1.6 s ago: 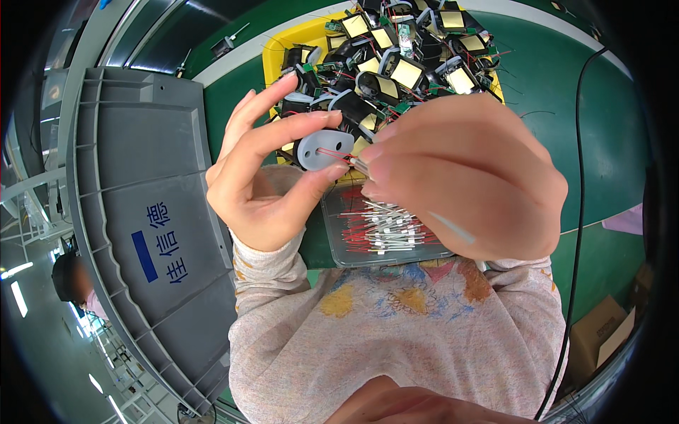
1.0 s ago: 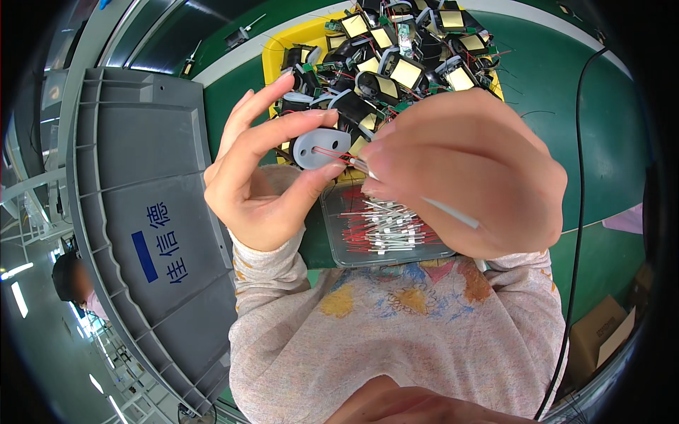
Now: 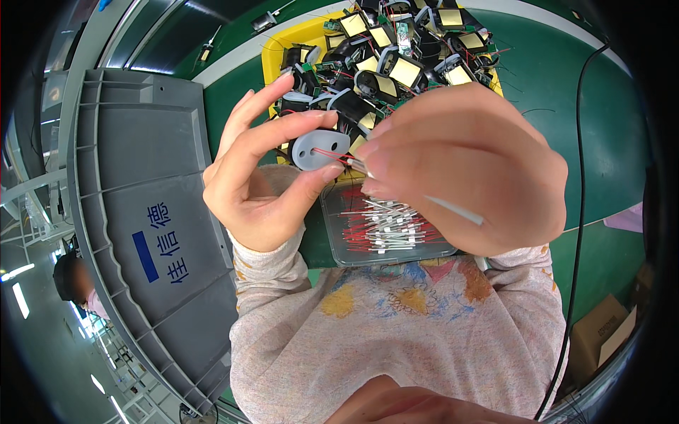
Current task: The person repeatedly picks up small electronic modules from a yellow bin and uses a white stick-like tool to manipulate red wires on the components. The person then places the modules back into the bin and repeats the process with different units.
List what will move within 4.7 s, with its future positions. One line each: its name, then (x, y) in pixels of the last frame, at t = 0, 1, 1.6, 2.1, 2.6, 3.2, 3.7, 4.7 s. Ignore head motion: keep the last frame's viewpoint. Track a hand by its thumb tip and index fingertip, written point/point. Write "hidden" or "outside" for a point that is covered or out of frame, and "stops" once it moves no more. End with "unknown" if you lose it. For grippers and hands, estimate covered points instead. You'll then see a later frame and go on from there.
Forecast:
black module with grey cap: (319, 149) (319, 150) (322, 154) (324, 161) (332, 153) (328, 160) (327, 142) (293, 107)
white stick with red wires: (387, 178) (376, 198) (379, 186) (359, 162) (370, 140) (356, 157) (382, 132) (298, 51)
left hand: (334, 161)/(311, 117) (331, 161)/(306, 117) (334, 160)/(308, 123) (355, 180)/(305, 129) (352, 175)/(323, 128) (355, 190)/(310, 162) (355, 166)/(306, 142) (307, 126)/(279, 129)
right hand: (390, 178)/(391, 161) (375, 197)/(372, 177) (379, 188)/(372, 170) (382, 163)/(373, 147) (390, 140)/(375, 122) (389, 173)/(363, 141) (380, 141)/(366, 114) (299, 91)/(299, 77)

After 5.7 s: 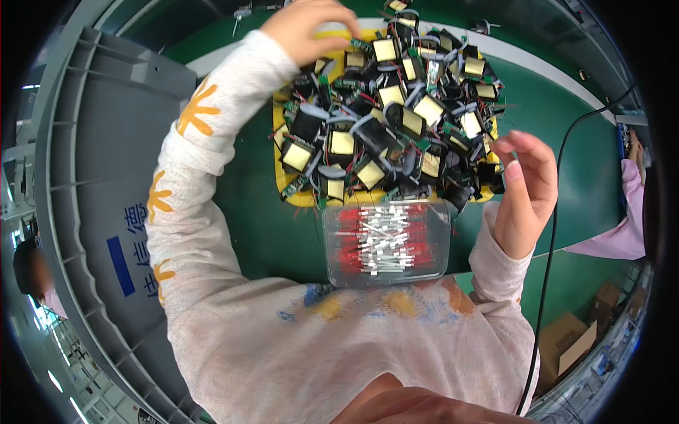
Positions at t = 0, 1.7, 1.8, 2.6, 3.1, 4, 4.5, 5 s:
black module with grey cap: (384, 50) (330, 227) (334, 230) (382, 189) (377, 194) (371, 198) (366, 195) (362, 184)
white stick with red wires: hidden (402, 184) (399, 182) (527, 189) (475, 231) (477, 222) (455, 248) (437, 237)
left hand: (345, 51)/(351, 38) (336, 277)/(342, 207) (338, 275)/(345, 209) (395, 231)/(377, 167) (397, 231)/(370, 171) (391, 219)/(374, 174) (390, 213)/(368, 169) (378, 193)/(360, 164)
right hand: (508, 166)/(516, 135) (424, 182)/(411, 176) (424, 179)/(412, 171) (507, 208)/(518, 167) (443, 246)/(487, 214) (437, 229)/(485, 207) (416, 250)/(475, 234) (417, 235)/(452, 223)

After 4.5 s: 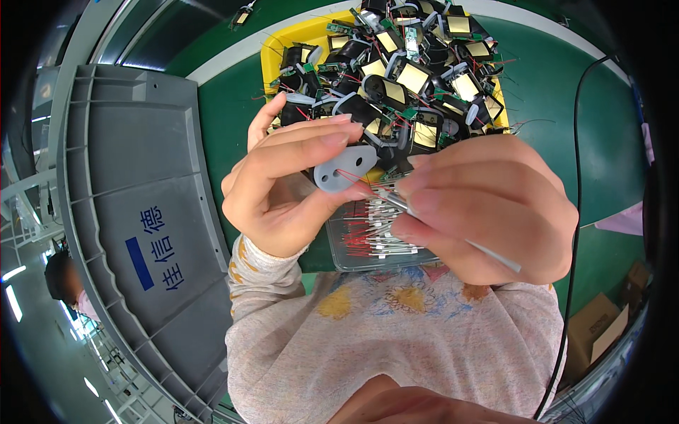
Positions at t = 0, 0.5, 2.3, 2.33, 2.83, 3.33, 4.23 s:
white stick with red wires: (422, 216) (415, 208) (410, 218) (411, 218) (407, 233) (405, 223) (416, 226)
left hand: (372, 186)/(333, 140) (361, 167)/(326, 137) (358, 172)/(325, 141) (358, 173)/(324, 142) (356, 175)/(322, 144) (368, 190)/(327, 143) (368, 198)/(323, 147)
right hand: (387, 222)/(432, 194) (400, 208)/(423, 188) (388, 208)/(424, 198) (387, 209)/(423, 199) (380, 229)/(415, 213) (397, 218)/(420, 203) (396, 229)/(426, 202)

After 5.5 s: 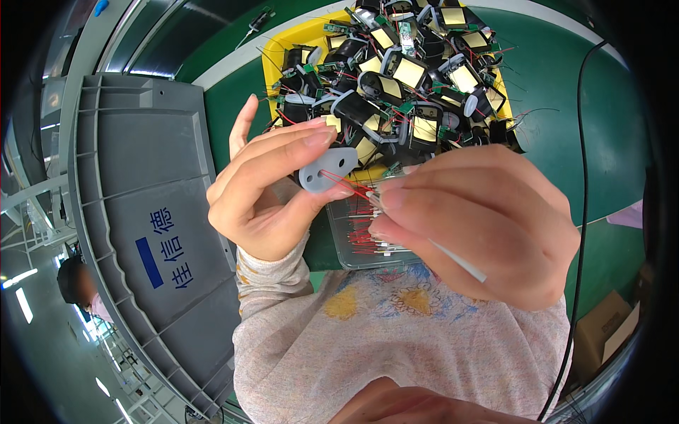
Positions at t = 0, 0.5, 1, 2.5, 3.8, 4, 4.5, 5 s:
black module with grey cap: (328, 170) (329, 170) hidden (345, 182) (338, 178) (339, 178) (351, 183) (337, 176)
white stick with red wires: hidden hidden (402, 223) (423, 232) (410, 229) (411, 227) (391, 213) (366, 174)

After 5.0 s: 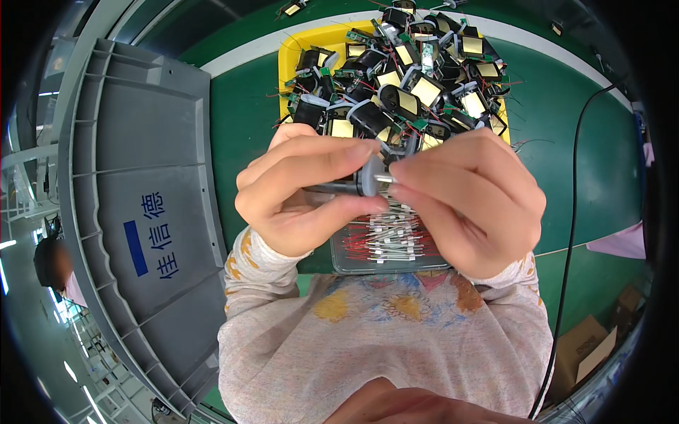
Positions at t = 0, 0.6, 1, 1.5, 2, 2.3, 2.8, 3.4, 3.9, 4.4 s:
black module with grey cap: (359, 179) (365, 172) (369, 183) (370, 170) (344, 119) (338, 123) (311, 52) hidden hidden hidden
white stick with red wires: (390, 180) (397, 167) (395, 183) (398, 163) (365, 63) (366, 60) (324, 2) hidden hidden hidden
left hand: (385, 212)/(360, 152) (376, 199)/(358, 154) (373, 205)/(364, 161) (372, 183)/(362, 139) (347, 139)/(327, 91) (353, 148)/(314, 99) (299, 57)/(293, 32) (325, 20)/(325, 14) (351, 113)/(359, 94) (335, 91)/(361, 49)
right hand: (410, 185)/(411, 165) (423, 184)/(409, 159) (419, 201)/(402, 177) (417, 166)/(409, 150) (366, 99)/(371, 26) (350, 105)/(363, 32) (509, 94)/(511, 53) (551, 163)/(520, 177) (445, 224)/(444, 212) (376, 223)/(372, 217)

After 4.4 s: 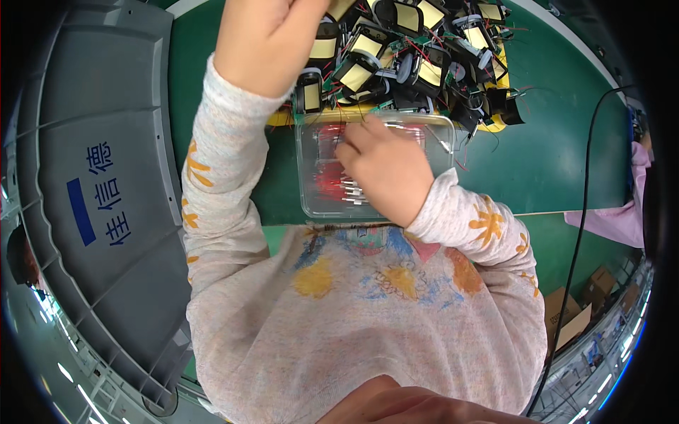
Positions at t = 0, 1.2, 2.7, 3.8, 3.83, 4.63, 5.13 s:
black module with grey cap: hidden (365, 37) (391, 99) (379, 69) (381, 69) (382, 80) (375, 68)
white stick with red wires: hidden (417, 103) (459, 34) (529, 94) (526, 91) (522, 94) (488, 125)
left hand: outside (339, 41)/(318, 8) (387, 135)/(416, 84) (387, 103)/(363, 21) (387, 103)/(363, 22) (381, 98)/(364, 37) (376, 85)/(354, 27)
right hand: (358, 164)/(353, 156) (434, 125)/(383, 68) (454, 45)/(448, 30) (504, 107)/(540, 84) (504, 103)/(537, 80) (496, 100)/(538, 74) (453, 124)/(516, 96)

